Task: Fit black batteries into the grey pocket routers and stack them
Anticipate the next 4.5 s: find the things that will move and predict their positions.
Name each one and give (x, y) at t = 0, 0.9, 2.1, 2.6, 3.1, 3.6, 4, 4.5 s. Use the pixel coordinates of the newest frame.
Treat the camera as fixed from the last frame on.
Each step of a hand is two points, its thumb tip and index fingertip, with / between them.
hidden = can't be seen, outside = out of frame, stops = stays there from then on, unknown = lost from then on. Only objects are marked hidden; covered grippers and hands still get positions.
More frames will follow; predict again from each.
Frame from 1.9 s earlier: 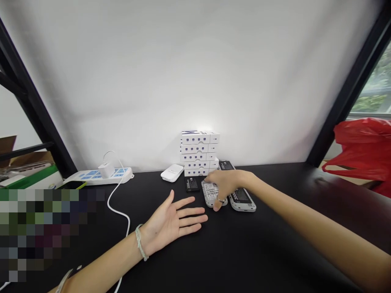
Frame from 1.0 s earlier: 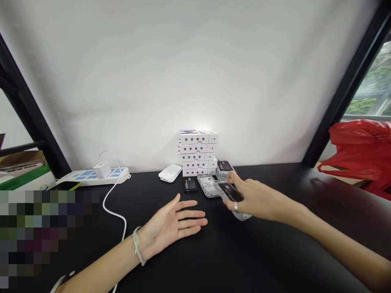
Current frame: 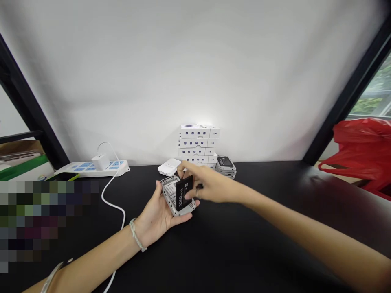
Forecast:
grey pocket router: (178, 198) (178, 202) (211, 184) stops
grey pocket router: (226, 164) (226, 164) (226, 164) (189, 200) (181, 201) (175, 196) (174, 197) (180, 201)
black battery: (184, 193) hidden (188, 178) stops
black battery: (225, 162) (225, 162) (225, 161) (190, 196) (182, 196) (189, 171) (188, 175) (188, 174)
left hand: (166, 180)/(187, 182) (169, 181)/(190, 187) (171, 184)/(197, 197) (166, 181)/(192, 188) (174, 181)/(191, 187) (165, 180)/(180, 184) (165, 180)/(181, 185) (174, 182)/(187, 180)
right hand: (186, 199)/(181, 180) (189, 221)/(167, 174) (224, 173)/(222, 151) (201, 227)/(186, 183) (189, 229)/(181, 183) (188, 167)/(190, 161) (190, 172)/(192, 176) (183, 225)/(166, 175)

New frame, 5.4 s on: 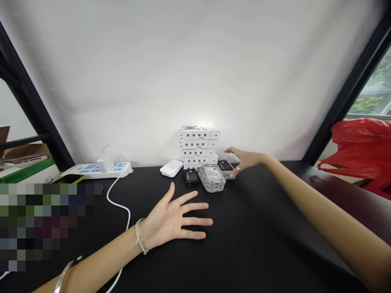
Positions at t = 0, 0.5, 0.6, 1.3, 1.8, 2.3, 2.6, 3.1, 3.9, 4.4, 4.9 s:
grey pocket router: (227, 168) (222, 145) (220, 133) (179, 210) (176, 208) (174, 210) (173, 209) (209, 175) stops
grey pocket router: (228, 175) (228, 175) (228, 175) (228, 175) (228, 175) (228, 175) (228, 175) (229, 171) (229, 168) (190, 174) (178, 196)
black battery: (225, 166) (224, 143) (224, 132) (182, 209) (185, 204) (190, 171) (190, 172) (190, 174) (190, 174) hidden hidden
black battery: hidden (223, 169) (223, 169) (223, 169) (223, 169) (223, 169) (223, 169) (226, 168) (229, 167) (190, 171) (181, 194)
left hand: (175, 184)/(199, 191) (176, 186)/(198, 195) (174, 184)/(198, 194) (173, 183)/(191, 195) (168, 182)/(189, 191) (167, 181)/(189, 192) (166, 182)/(188, 191) (168, 182)/(194, 192) (168, 181)/(193, 193) (167, 180)/(190, 190) (172, 180)/(188, 186)

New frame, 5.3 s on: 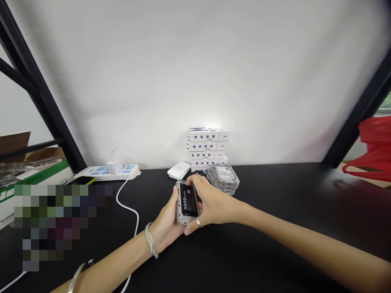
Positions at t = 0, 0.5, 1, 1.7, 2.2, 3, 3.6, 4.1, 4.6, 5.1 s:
grey pocket router: (187, 203) (186, 203) (183, 202) (182, 202) (183, 202) (183, 202) (183, 201) (186, 202) (226, 167) (225, 172)
black battery: (189, 200) (188, 199) (190, 197) (200, 177) (202, 180) (198, 176) stops
left hand: (180, 184)/(194, 187) (179, 185)/(194, 186) (175, 185)/(192, 186) (172, 186)/(193, 192) (173, 186)/(193, 192) (173, 186)/(193, 192) (173, 186)/(194, 192) (176, 185)/(197, 190) (176, 185)/(203, 191) (178, 185)/(205, 194)
right hand: (187, 236)/(188, 188) (187, 235)/(187, 187) (189, 207)/(193, 183) (201, 176)/(195, 170) (193, 182)/(199, 175) (196, 189)/(193, 172) (198, 188)/(187, 174) (194, 199)/(180, 172) (225, 182)/(215, 156) (232, 166)/(233, 166)

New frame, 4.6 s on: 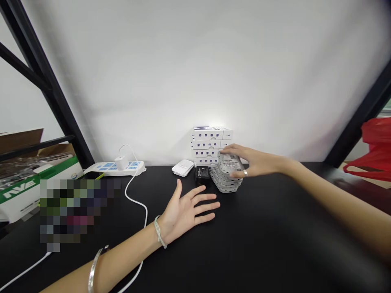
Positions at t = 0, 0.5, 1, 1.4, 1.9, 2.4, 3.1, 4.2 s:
grey pocket router: (230, 164) (228, 170) (225, 168) (194, 193) (189, 193) (190, 195) (190, 195) (238, 169)
black battery: (203, 172) (203, 172) (203, 172) (203, 172) (205, 174) (194, 174) (191, 192) (238, 167)
left hand: (183, 180)/(208, 186) (184, 180)/(209, 189) (185, 179)/(209, 190) (176, 177)/(201, 182) (173, 178)/(195, 182) (173, 177)/(197, 182) (175, 177)/(197, 180) (179, 175)/(200, 182)
right hand: (229, 179)/(218, 154) (235, 164)/(236, 164) (234, 164)/(233, 167) (204, 184)/(206, 184) (204, 185)/(204, 177) (194, 189)/(188, 162) (197, 216)/(182, 180) (239, 178)/(228, 160)

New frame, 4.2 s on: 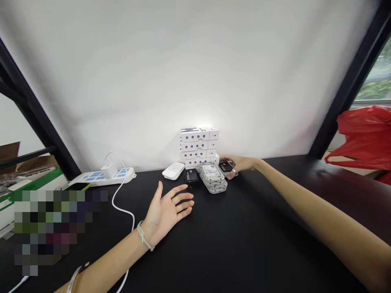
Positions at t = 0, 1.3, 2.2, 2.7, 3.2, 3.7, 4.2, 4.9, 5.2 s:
grey pocket router: (211, 173) (191, 183) (175, 198) (175, 200) (175, 199) (235, 157) (227, 166) stops
black battery: (192, 174) hidden (191, 170) (175, 193) (176, 196) (236, 155) (227, 164) stops
right hand: (228, 177)/(218, 160) (199, 205)/(182, 163) (187, 183)/(188, 162) (174, 208)/(168, 180) (180, 226)/(169, 186) (242, 169)/(226, 153) (229, 178)/(220, 162) (212, 190)/(199, 160) (213, 189)/(199, 156)

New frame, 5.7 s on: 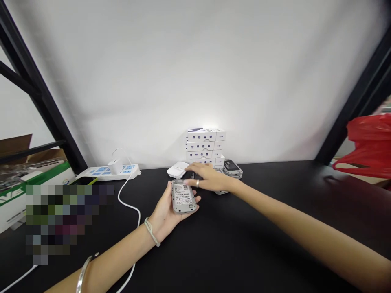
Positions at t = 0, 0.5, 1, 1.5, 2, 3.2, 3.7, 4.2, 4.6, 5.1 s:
grey pocket router: (221, 187) (221, 187) (221, 187) (221, 187) (221, 187) (216, 183) (179, 197) (180, 197) (183, 200) (199, 193)
grey pocket router: (183, 197) (183, 197) (183, 200) (184, 196) (251, 193) (243, 193) (243, 193) (243, 193) (243, 193) hidden
black battery: hidden hidden hidden hidden (197, 178) (197, 178) (197, 178) (200, 176) (184, 190) (200, 189)
black battery: (197, 177) (198, 179) (183, 188) (186, 193) (251, 190) (242, 190) (242, 190) (242, 190) (242, 190) hidden
right hand: (186, 187)/(184, 174) (196, 190)/(194, 172) (181, 202)/(177, 177) (186, 216)/(178, 180) (258, 210)/(242, 181) (226, 195)/(213, 166) (188, 187)/(188, 180) (195, 187)/(198, 166) (184, 210)/(180, 177) (206, 218)/(191, 175)

